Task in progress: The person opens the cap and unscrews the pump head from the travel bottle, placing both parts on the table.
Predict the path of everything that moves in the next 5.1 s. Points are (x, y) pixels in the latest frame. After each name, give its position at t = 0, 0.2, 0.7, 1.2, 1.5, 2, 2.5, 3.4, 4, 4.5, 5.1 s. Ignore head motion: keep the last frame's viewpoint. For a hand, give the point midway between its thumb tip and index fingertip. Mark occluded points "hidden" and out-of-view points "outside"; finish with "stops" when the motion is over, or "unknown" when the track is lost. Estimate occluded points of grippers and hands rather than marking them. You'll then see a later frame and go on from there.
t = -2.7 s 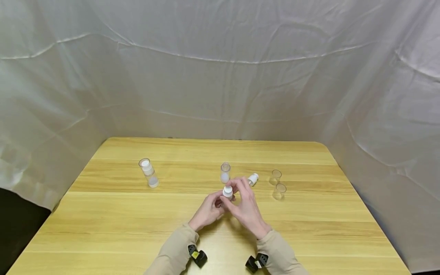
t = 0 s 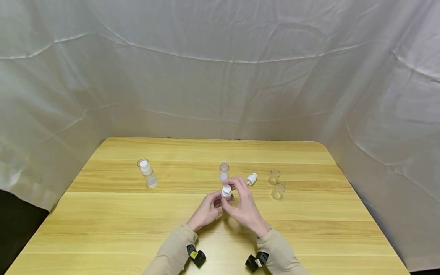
right hand: (224, 193) (223, 192) (222, 193) (224, 192) (223, 193) (223, 193) (224, 193) (225, 192) (226, 192) (227, 191) (231, 185)

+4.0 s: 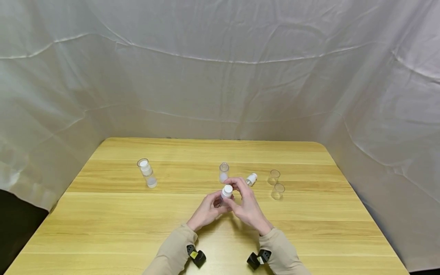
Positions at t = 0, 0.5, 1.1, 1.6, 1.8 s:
white pump head: (227, 191) (227, 190) (231, 186) (241, 183) (245, 187)
right hand: (226, 192) (227, 191) (231, 186) (242, 184) (246, 187)

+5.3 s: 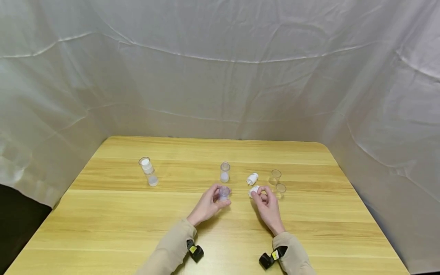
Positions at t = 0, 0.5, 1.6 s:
clear travel bottle body: (224, 194) (225, 186) (226, 184)
left hand: (231, 196) (229, 186) (223, 185)

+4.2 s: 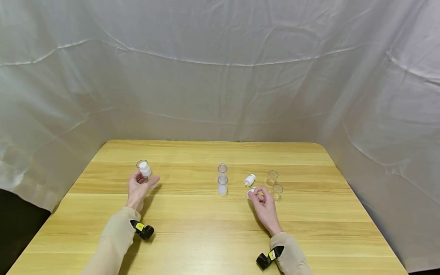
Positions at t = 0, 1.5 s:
capped travel bottle with white pump: (146, 173) (179, 182)
left hand: (154, 175) (186, 183)

